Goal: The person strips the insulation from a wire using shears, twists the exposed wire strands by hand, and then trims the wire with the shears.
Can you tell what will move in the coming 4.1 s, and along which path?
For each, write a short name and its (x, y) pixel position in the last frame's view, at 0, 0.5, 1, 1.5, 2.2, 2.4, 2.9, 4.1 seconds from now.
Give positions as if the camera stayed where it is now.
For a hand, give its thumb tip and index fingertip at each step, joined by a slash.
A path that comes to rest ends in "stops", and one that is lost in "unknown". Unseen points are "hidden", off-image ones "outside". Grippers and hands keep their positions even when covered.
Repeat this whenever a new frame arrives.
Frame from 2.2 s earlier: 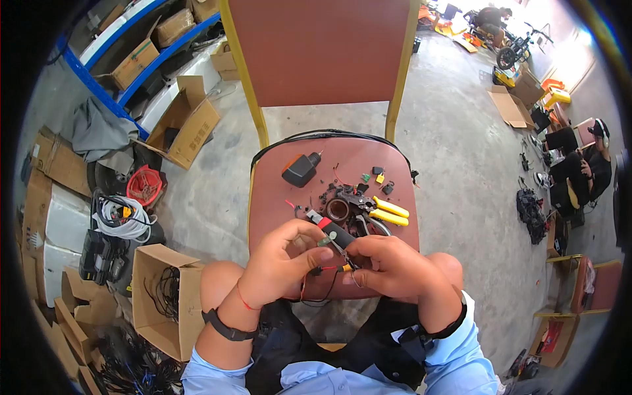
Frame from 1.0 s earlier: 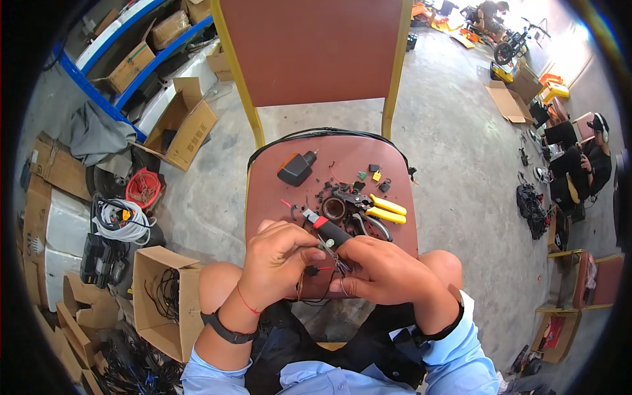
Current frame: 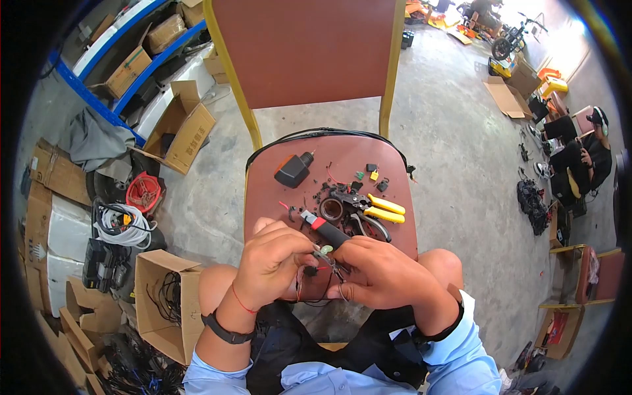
small metal shears: (333, 267) (331, 267) (331, 267) (373, 219) (330, 248) (325, 254) (322, 258) (353, 171)
wire harness with yellow connector: (305, 272) (305, 272) (301, 273) (301, 273) (283, 287) (270, 289) (218, 265) (292, 219)
pale green coiled strip: (327, 249) (327, 251) (324, 251) hidden hidden hidden hidden (323, 197)
left hand: (306, 258)/(311, 250) (309, 260)/(312, 251) (300, 261)/(310, 254) (304, 231)/(298, 228) (258, 216)/(263, 219) (206, 222)/(219, 221) (137, 248)/(146, 240) (318, 208)/(315, 198)
right hand: (336, 294)/(338, 265) (342, 293)/(334, 263) (341, 292)/(335, 265) (355, 237)/(358, 217) (341, 256)/(331, 240) (341, 261)/(328, 246) (339, 267)/(325, 250) (332, 194)/(336, 174)

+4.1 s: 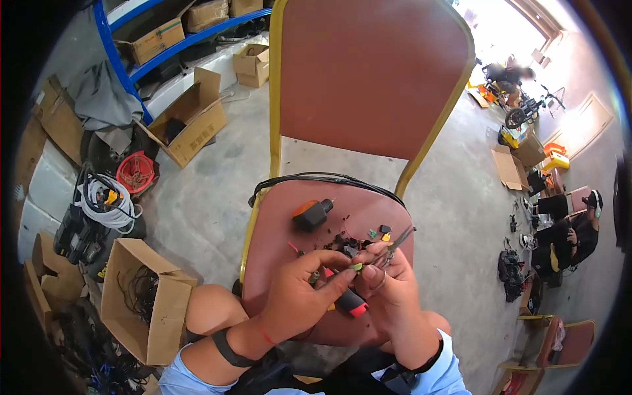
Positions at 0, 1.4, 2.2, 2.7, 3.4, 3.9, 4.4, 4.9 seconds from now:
small metal shears: (391, 250) (456, 247) (404, 282) (419, 269) (439, 268) stops
wire harness with yellow connector: (321, 281) (308, 292) (328, 309) (323, 308) (314, 313) (309, 313) (303, 313) (303, 312)
pale green coiled strip: (357, 267) (335, 267) (361, 283) (366, 276) (374, 271) (372, 270) (372, 266) (371, 264)
left hand: (350, 277)/(346, 264) (328, 270)/(324, 257) (345, 294)/(346, 277) (343, 285)/(344, 273) (335, 278)/(333, 268) (334, 277)/(333, 267) (329, 273)/(327, 261) (329, 273)/(325, 261)
right hand: (368, 268)/(372, 247) (435, 249)/(442, 236) (370, 298)/(377, 272) (391, 279)/(396, 260) (413, 274)/(420, 256) (408, 271)/(418, 255) (412, 269)/(422, 256) (411, 267)/(422, 253)

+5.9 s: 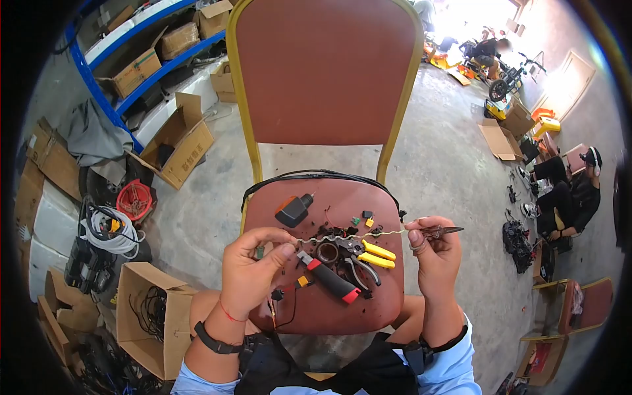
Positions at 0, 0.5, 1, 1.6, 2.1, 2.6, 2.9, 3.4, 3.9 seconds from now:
small metal shears: (436, 232) (439, 229) (442, 227) (442, 226) (443, 227) (402, 244) (381, 249) (370, 249) (368, 250)
wire harness with yellow connector: (278, 295) (277, 295) (274, 294) (271, 293) (272, 294) (285, 301) (290, 304) stops
pale green coiled strip: (353, 236) (354, 234) (349, 231) (347, 230) (347, 230) (338, 246) (334, 253) (332, 257) (330, 257)
left hand: (291, 249)/(288, 240) (291, 246)/(289, 237) (281, 239)/(277, 227) (276, 237)/(272, 224) (276, 237)/(272, 224) (309, 251)/(309, 242) (317, 259)/(317, 248) (323, 263)/(326, 248) (325, 264)/(328, 252)
right hand: (411, 234)/(422, 220) (416, 230)/(427, 218) (419, 227)/(428, 216) (420, 225)/(429, 215) (420, 226)/(429, 217) (378, 248)/(387, 233) (357, 256)/(362, 242) (347, 258)/(352, 243) (346, 259)/(350, 242)

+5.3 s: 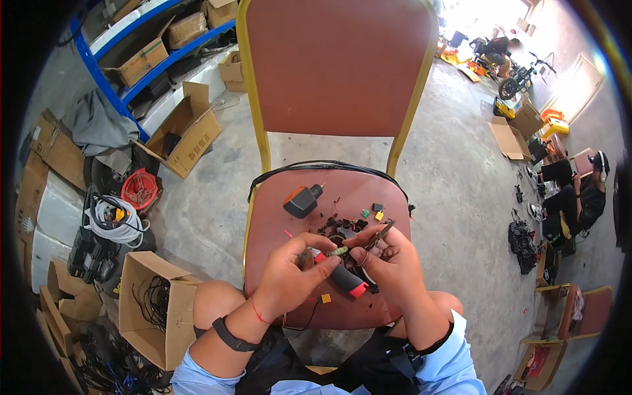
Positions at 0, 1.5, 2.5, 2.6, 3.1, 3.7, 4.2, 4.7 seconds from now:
small metal shears: (375, 240) (379, 236) (370, 245) (370, 246) (357, 251) (367, 236) stops
wire harness with yellow connector: (304, 304) (305, 304) (312, 306) (313, 306) (324, 301) (329, 301) (325, 297) (320, 293)
right hand: (352, 250)/(357, 234) (360, 252)/(357, 237) (348, 264)/(349, 247) (347, 264)/(348, 248) (347, 268)/(344, 251) (349, 254)/(344, 243) (348, 251)/(340, 243) (347, 254)/(339, 244)

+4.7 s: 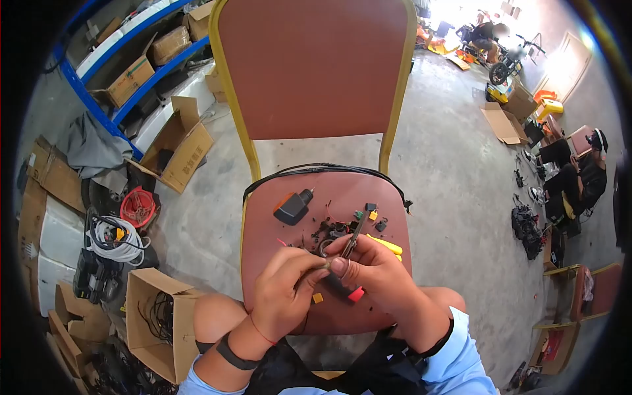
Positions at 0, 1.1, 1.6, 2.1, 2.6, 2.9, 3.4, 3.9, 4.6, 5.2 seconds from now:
small metal shears: (353, 241) (396, 207) (368, 199) (388, 181) (350, 237) (332, 274) (332, 275) (350, 258) (345, 255) (330, 274)
wire harness with yellow connector: (311, 302) (294, 305) (297, 321) (288, 329) (287, 321) (302, 319) (315, 313) (314, 299) (303, 296) (298, 298)
pale green coiled strip: (327, 263) (355, 222) (349, 195) (343, 174) stops
left hand: (324, 272)/(321, 261) (298, 249)/(294, 236) (317, 265)/(320, 259) (320, 271)/(321, 266) (298, 248)/(308, 233) (308, 252)/(315, 230) (318, 261)/(319, 230) (306, 247)/(327, 249) (317, 263)/(324, 257) (312, 260)/(315, 253)
right hand: (335, 260)/(328, 250) (376, 214)/(382, 203) (351, 206)/(358, 199) (380, 186)/(384, 179) (331, 251)/(334, 234) (323, 287)/(323, 263) (328, 288)/(328, 259) (327, 274)/(333, 254) (333, 275)/(330, 255) (321, 297)/(326, 267)

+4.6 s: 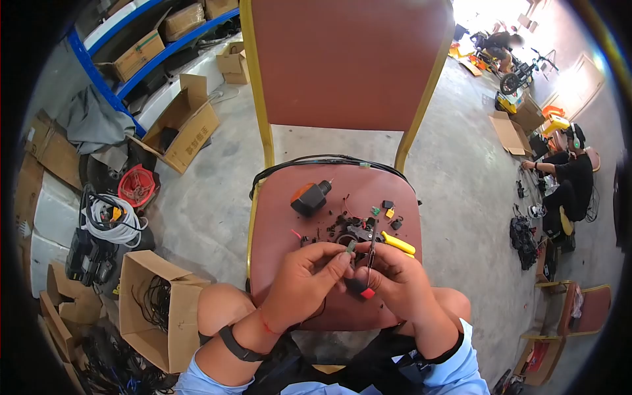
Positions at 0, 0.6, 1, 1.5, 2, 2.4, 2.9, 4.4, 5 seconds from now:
small metal shears: (371, 253) (354, 272) stops
wire harness with yellow connector: (326, 293) (323, 296) (325, 287) (325, 281) (325, 281) (323, 280) (324, 281) (324, 294) (325, 297)
left hand: (345, 260)/(351, 254) (341, 257)/(343, 249) (342, 258)/(343, 249) (341, 260)/(344, 249) (340, 261)/(342, 252) (338, 259)/(336, 253) (338, 260)/(340, 251) (338, 262)/(339, 252) (343, 268)/(344, 258)
right hand: (358, 272)/(355, 252) (344, 295)/(349, 264) (346, 295)/(351, 261) (348, 296)/(353, 270) (350, 296)/(354, 272) (351, 294)/(355, 273) (349, 293)/(354, 268) (349, 294)/(353, 270) (350, 295)/(361, 276)

